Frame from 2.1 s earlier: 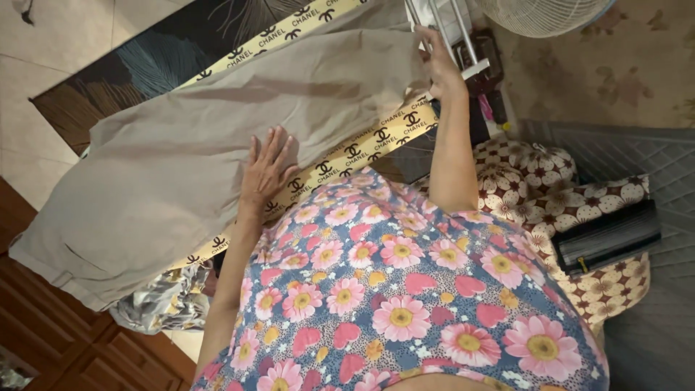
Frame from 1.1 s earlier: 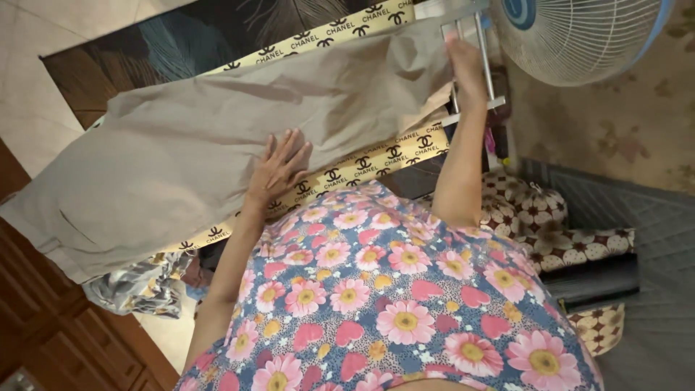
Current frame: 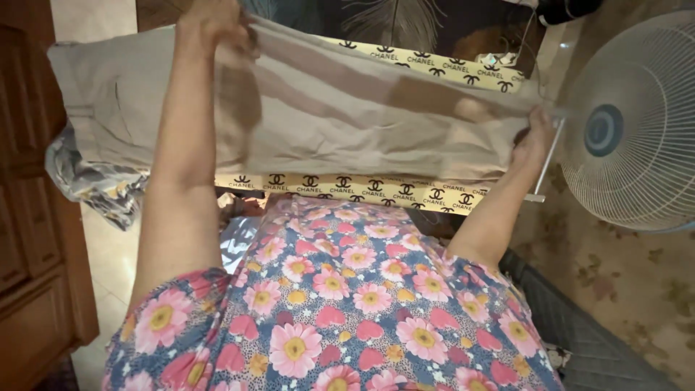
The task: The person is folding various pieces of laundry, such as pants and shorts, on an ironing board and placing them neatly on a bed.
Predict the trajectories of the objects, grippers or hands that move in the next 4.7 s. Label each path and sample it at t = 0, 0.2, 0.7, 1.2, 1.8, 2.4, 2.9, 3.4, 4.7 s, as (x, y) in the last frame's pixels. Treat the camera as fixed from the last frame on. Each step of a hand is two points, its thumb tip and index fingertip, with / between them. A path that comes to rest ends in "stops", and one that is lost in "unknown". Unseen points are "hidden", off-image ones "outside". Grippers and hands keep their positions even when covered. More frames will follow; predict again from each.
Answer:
beige-gray trousers: (277, 109) (284, 108) (296, 99) (311, 113) (326, 134) (320, 160) (309, 166) (291, 152) (294, 122)
left hand: (265, 56)/(253, 36) (274, 39)/(258, 18) (154, 85)/(121, 72) (127, 164)/(130, 149) (138, 150)/(135, 145) (313, 101)/(315, 86) (269, 79)/(246, 92) (250, 69)/(250, 38) (286, 81)/(279, 42)
right hand: (539, 106)/(540, 101) (536, 113)/(538, 109) (540, 144)/(539, 146) (515, 162)/(513, 174) (510, 214)/(516, 210) (546, 157)/(549, 147) (532, 154)/(529, 147) (539, 145)/(546, 139) (316, 88)/(321, 58)

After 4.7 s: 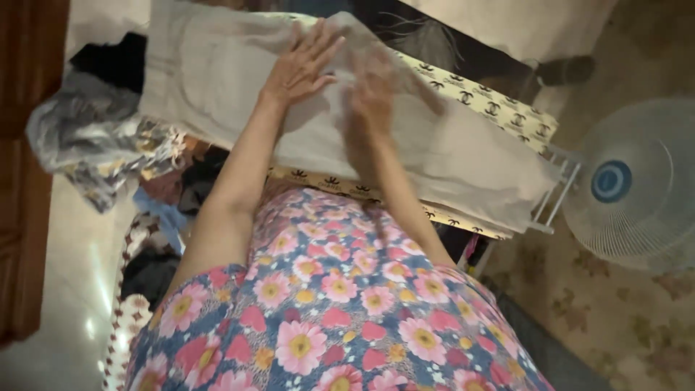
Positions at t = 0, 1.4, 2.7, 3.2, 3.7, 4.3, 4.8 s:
beige-gray trousers: (331, 114) (360, 125) (342, 96) (344, 107) (310, 87) (323, 86) (322, 83)
left hand: (332, 73)/(336, 35) (398, 202)/(423, 169) (411, 156)/(422, 121) (386, 149)/(389, 127) (198, 60)/(224, 50) (239, 65)/(225, 56) (330, 74)/(319, 27)
right hand: (360, 86)/(372, 59) (520, 212)/(523, 216) (518, 222)/(516, 215) (533, 175)/(531, 174) (315, 148)/(316, 99) (381, 119)/(394, 91) (351, 65)/(366, 30)

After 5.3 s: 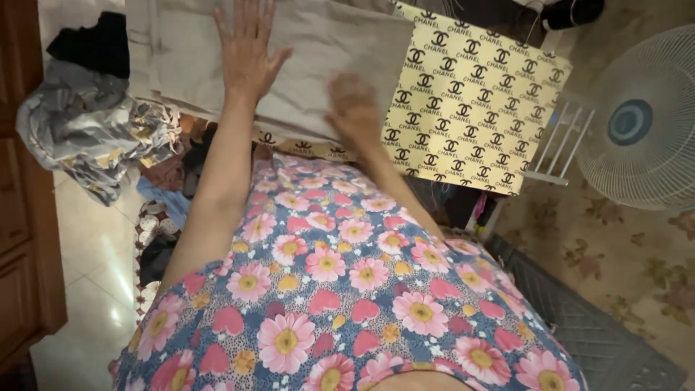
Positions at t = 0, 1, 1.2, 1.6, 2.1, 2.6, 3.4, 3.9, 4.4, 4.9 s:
beige-gray trousers: (288, 71) (401, 108) (385, 100) (334, 73) (351, 55) (331, 66) (327, 61) (340, 81) (423, 161) (432, 196)
left hand: (291, 52)/(269, 0) (392, 117)/(390, 63) (396, 115)/(392, 69) (357, 132)/(367, 111) (316, 158)/(332, 152) (308, 69)/(291, 31) (286, 77)/(244, 47) (294, 97)/(286, 80) (389, 160)/(374, 136) (398, 158)/(390, 148)
right hand: (338, 109)/(347, 73) (486, 126)/(498, 105) (459, 125)/(474, 99) (335, 50)/outside (301, 50)/outside (342, 61)/(363, 22) (345, 122)/(368, 91) (362, 126)/(385, 101) (419, 217)/(423, 189) (400, 270)/(396, 248)

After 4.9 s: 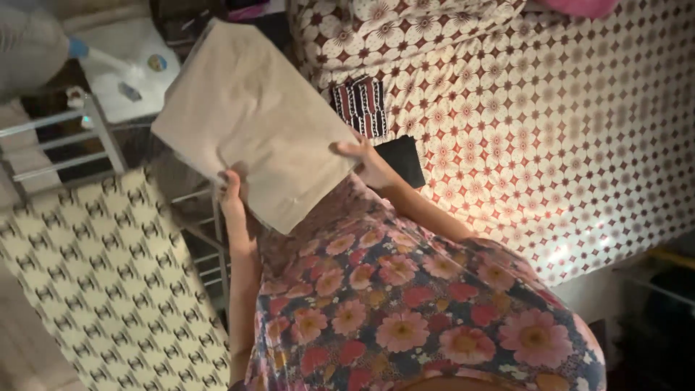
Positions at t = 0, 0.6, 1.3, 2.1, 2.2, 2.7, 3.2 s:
beige-gray trousers: (258, 125) (272, 88) (241, 35) (260, 54) (283, 45) (314, 53) (329, 37)
left hand: (232, 176)/(236, 174) (236, 125)/(242, 116) (209, 69)/(207, 76) (222, 72)/(240, 68) (242, 62)/(258, 60) (311, 60)/(306, 65) (339, 46)/(330, 49)
right hand: (341, 150)/(335, 138) (305, 154)/(297, 140) (327, 108)/(327, 100) (401, 14)/outside outside (385, 63)/(396, 58) (386, 80)/(391, 85)

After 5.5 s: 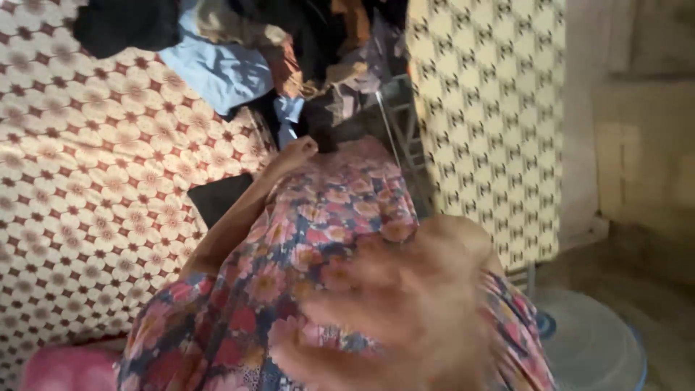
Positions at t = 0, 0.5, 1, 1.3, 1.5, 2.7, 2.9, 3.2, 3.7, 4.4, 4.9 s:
black pants: (304, 33) (304, 33) (295, 47) (289, 42) (314, 40) (596, 140) (531, 120) (526, 118) (557, 161) (611, 93) (502, 61)
left hand: (319, 151)/(317, 151) (294, 147)/(293, 146) (280, 171)/(279, 169) (289, 136)/(270, 116) (310, 101)/(293, 74) unknown
right hand: (293, 226)/(226, 211) (308, 88)/(310, 70) (306, 83)/(312, 79) (300, 93)/(302, 83) (310, 106)/(313, 95) (608, 193)/(623, 171) (610, 174)/(597, 161) (519, 158)/(528, 161) (560, 168)/(565, 166) (525, 115)/(559, 94) (453, 73)/(475, 58)

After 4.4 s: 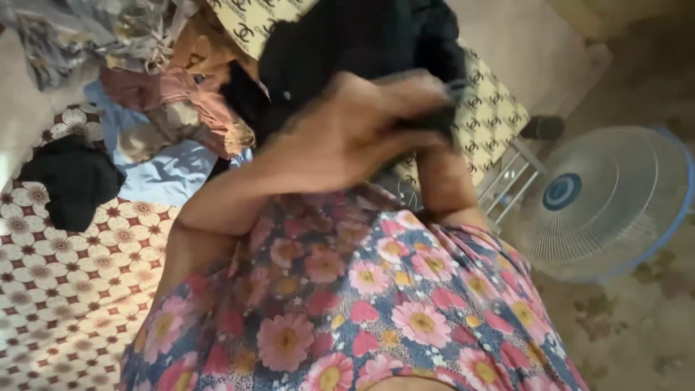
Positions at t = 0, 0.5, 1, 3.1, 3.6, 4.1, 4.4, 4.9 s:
black pants: (353, 54) (312, 65) (313, 72) (392, 80) (371, 77) (392, 71) (379, 66) (378, 73)
left hand: (435, 132)/(445, 97) (414, 74)/(436, 52) (463, 189)/(499, 164) (436, 117)/(437, 120) unknown
right hand: (381, 81)/(393, 41) (328, 75)/(334, 49) (339, 126)/(348, 99) (548, 384)/(525, 351) (627, 231)/(620, 220) (500, 85)/(524, 64) (365, 91)/(375, 66) (426, 106)/(445, 56)

